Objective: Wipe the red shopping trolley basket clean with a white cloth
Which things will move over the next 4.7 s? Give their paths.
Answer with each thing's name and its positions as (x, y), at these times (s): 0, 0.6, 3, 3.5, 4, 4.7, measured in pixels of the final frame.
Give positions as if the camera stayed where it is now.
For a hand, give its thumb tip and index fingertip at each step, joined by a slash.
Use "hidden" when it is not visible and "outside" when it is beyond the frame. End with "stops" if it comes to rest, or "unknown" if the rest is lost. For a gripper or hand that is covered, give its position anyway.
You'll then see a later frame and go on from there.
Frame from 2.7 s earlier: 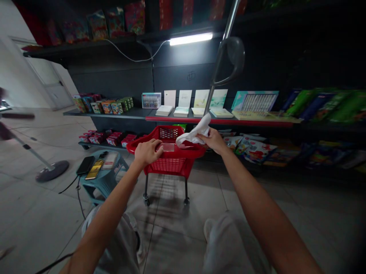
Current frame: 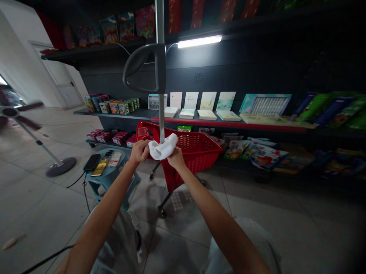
red shopping trolley: (182, 154) (180, 154) hidden (176, 150) (183, 150) (191, 150)
white cloth: (163, 148) (166, 158) (185, 159) (198, 161) (212, 164) (205, 145)
left hand: (149, 146)/(153, 145) (141, 144)/(147, 141) unknown
right hand: (163, 152)/(160, 152) (171, 156)/(169, 153) (187, 152)/(188, 152) (203, 155)/(202, 154) (218, 157)/(216, 156) (213, 138)/(210, 133)

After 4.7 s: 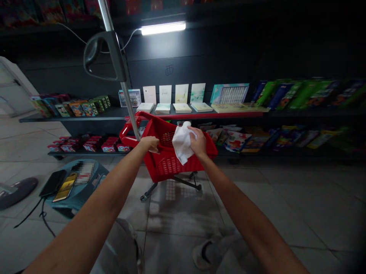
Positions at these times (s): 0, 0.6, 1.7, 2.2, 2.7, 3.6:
white cloth: (183, 142) (184, 153) (194, 150) (194, 149) (206, 150) (190, 146)
right hand: (190, 134)/(186, 129) (185, 153)/(180, 147) (199, 153)/(194, 145) (200, 153)/(195, 145) (211, 154)/(208, 146) (191, 151)/(193, 143)

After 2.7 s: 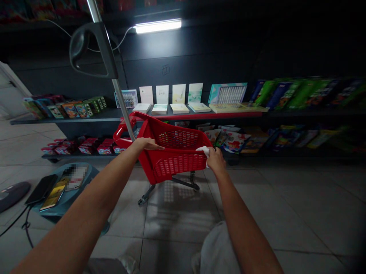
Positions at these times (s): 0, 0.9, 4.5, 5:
white cloth: (204, 152) (187, 148) (161, 170) (160, 169)
right hand: (209, 156)/(206, 148) (188, 153)/(190, 145) (161, 165)/(166, 164) unknown

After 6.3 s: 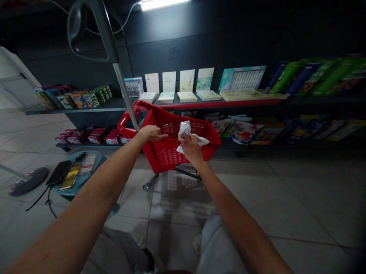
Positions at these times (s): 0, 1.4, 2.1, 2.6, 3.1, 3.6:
red shopping trolley: (173, 140) (172, 141) (166, 142) (163, 144) (161, 147) (160, 147)
white cloth: (189, 136) (205, 145) (188, 152) (186, 156) (189, 153) (188, 156)
left hand: (168, 136)/(157, 139) (152, 131)/(152, 127) (150, 139)/(127, 133) unknown
right hand: (182, 141)/(180, 138) (204, 149)/(202, 146) (188, 155)/(186, 155) (189, 159)/(187, 159) (193, 155)/(191, 155) (191, 155)/(191, 157)

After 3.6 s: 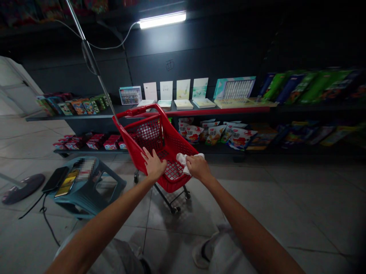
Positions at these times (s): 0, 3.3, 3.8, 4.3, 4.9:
red shopping trolley: (157, 152) (173, 157) stops
white cloth: (184, 161) (165, 188) (166, 190) (168, 192) (174, 187)
left hand: (164, 160)/(154, 149) (155, 172)/(160, 174) (156, 174)/(162, 175) (155, 177)/(161, 178) (155, 175)/(160, 173)
right hand: (187, 161)/(187, 162) (160, 186)/(157, 188) unknown

